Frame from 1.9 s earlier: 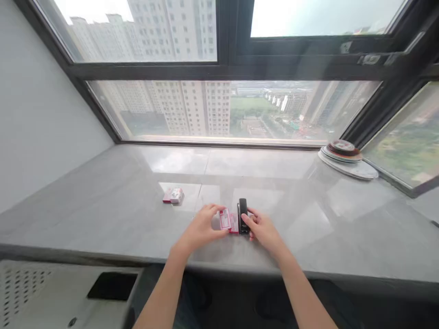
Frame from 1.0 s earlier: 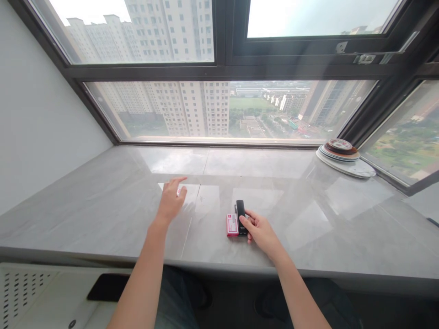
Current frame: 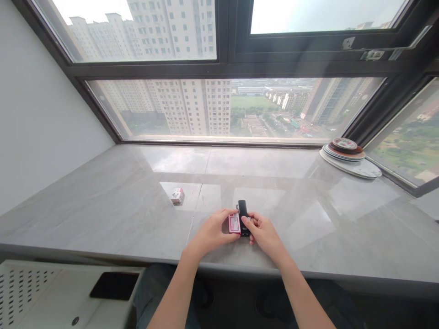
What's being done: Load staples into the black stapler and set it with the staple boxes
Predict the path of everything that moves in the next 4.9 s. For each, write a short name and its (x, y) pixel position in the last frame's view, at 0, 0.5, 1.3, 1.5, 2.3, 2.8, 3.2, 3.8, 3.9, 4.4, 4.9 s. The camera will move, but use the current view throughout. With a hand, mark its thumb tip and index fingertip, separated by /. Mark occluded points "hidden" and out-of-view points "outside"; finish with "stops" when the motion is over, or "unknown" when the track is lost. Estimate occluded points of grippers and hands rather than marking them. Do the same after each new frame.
black stapler: (243, 218) (243, 217) (243, 217) (254, 214) (314, 209) stops
pink staple box: (236, 234) (236, 234) (234, 234) (246, 230) (304, 221) stops
pink staple box: (235, 232) (235, 232) (234, 230) (246, 227) (305, 218) stops
pink staple box: (234, 223) (235, 222) (234, 224) (246, 221) (307, 212) stops
small white printed box: (177, 196) (178, 195) (234, 207) (244, 205) (297, 199) stops
left hand: (238, 235)/(241, 213) (181, 189)/(179, 187) (229, 202)/(231, 204) (242, 202)/(238, 198) (283, 202)/(276, 194) (234, 221)/(227, 205) unknown
right hand: (245, 218)/(243, 218) (251, 232)/(256, 214) (237, 237)/(236, 219) (249, 234)/(248, 221) (330, 215)/(334, 196) (250, 224)/(248, 208) unknown

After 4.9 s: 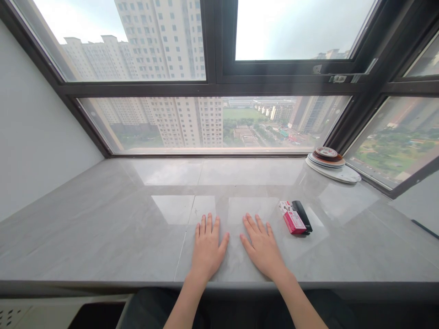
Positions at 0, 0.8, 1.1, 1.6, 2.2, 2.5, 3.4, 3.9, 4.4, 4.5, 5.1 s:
black stapler: (302, 217) (302, 217) (302, 217) (302, 217) (302, 217) (302, 217) (236, 220) (253, 223) stops
pink staple box: (294, 225) (294, 225) (294, 225) (294, 225) (294, 225) (294, 225) (294, 225) (225, 229) (208, 218) (202, 214) (197, 212)
pink staple box: (296, 219) (296, 219) (296, 219) (296, 219) (296, 219) (296, 219) (296, 219) (225, 224) (206, 213) (201, 211) (185, 232)

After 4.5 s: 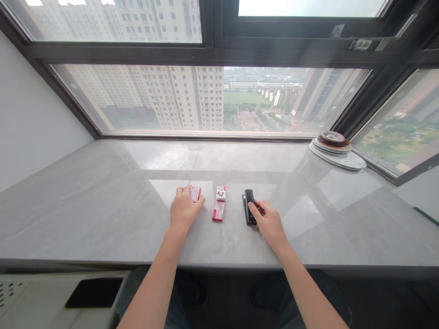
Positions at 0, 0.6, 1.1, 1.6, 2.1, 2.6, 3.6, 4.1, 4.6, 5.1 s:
black stapler: (250, 207) (248, 205) (247, 206) (223, 212) (240, 209) stops
pink staple box: (219, 211) (219, 211) (216, 208) (225, 232) (225, 232) (225, 232) (221, 231) (219, 232) (230, 228) (229, 231)
pink staple box: (195, 193) (177, 214) stops
left hand: (201, 197)/(193, 187) (185, 215)/(178, 206) (222, 212)/(217, 203) (228, 239)/(227, 214) (222, 237)/(223, 219) (223, 238)/(222, 226) (220, 238)/(222, 226) (218, 238)/(221, 227) (209, 226)/(211, 234) (217, 225)/(220, 222)
right hand: (252, 204)/(249, 202) (247, 207)/(250, 198) (249, 211)/(251, 200) (218, 212)/(217, 200) (269, 196)/(262, 197) (234, 224)/(238, 234) (218, 209)/(219, 211) (225, 234)/(223, 239) (249, 230)/(249, 226) (251, 222)/(255, 225)

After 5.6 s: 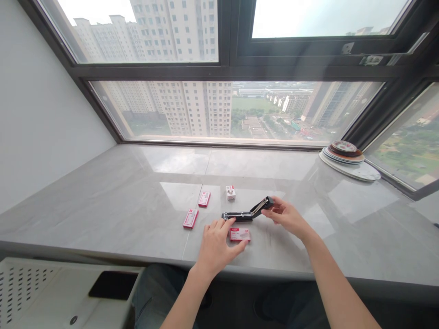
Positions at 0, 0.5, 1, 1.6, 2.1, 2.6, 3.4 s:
black stapler: (250, 214) (236, 213) (246, 215) (246, 215) (256, 210) (223, 215) (184, 198)
pink staple box: (239, 234) (239, 234) (198, 219) (210, 212) hidden hidden (173, 207)
small white printed box: (230, 193) (230, 193) (230, 193) (230, 193) (230, 192) (214, 205) (177, 191)
left hand: (244, 241)/(238, 220) (242, 242)/(241, 226) (203, 220)/(197, 221) (214, 210)/(210, 195) (234, 205)/(235, 192) (215, 218)/(219, 208) (171, 196)/(174, 189)
right hand: (264, 211)/(263, 207) (238, 216)/(238, 211) (248, 218)/(248, 211) (249, 217)/(248, 210) (256, 212)/(257, 207) (222, 217)/(219, 213) (207, 203)/(209, 192)

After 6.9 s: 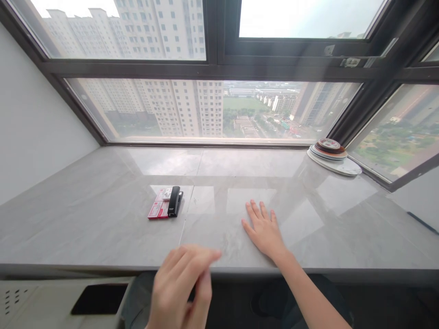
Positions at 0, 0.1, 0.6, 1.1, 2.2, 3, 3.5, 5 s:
black stapler: (175, 201) (175, 201) (175, 201) (175, 201) (175, 201) (171, 200) (224, 207) (243, 204)
pink staple box: (163, 211) (163, 211) (163, 211) (163, 211) (163, 211) (163, 211) (163, 211) (212, 229)

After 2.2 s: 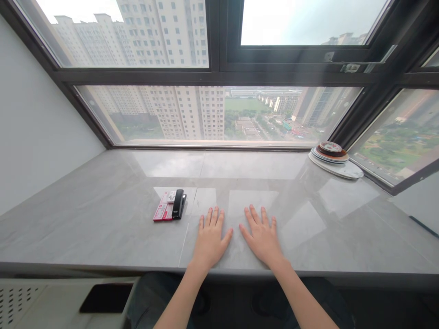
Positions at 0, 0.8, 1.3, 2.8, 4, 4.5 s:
black stapler: (179, 204) (176, 203) (226, 210) (245, 208) stops
pink staple box: (168, 213) (168, 213) (168, 213) (215, 232) (239, 232) (239, 236)
left hand: (230, 230)/(225, 212) (220, 242)/(223, 222) (221, 234)/(223, 219) (210, 237)/(214, 226) (231, 239)/(232, 220) (229, 230)/(232, 226)
right hand: (243, 226)/(245, 209) (168, 203)/(180, 187) (226, 212)/(220, 202) (243, 235)/(241, 239) (252, 233)/(254, 232) (245, 242)/(242, 232)

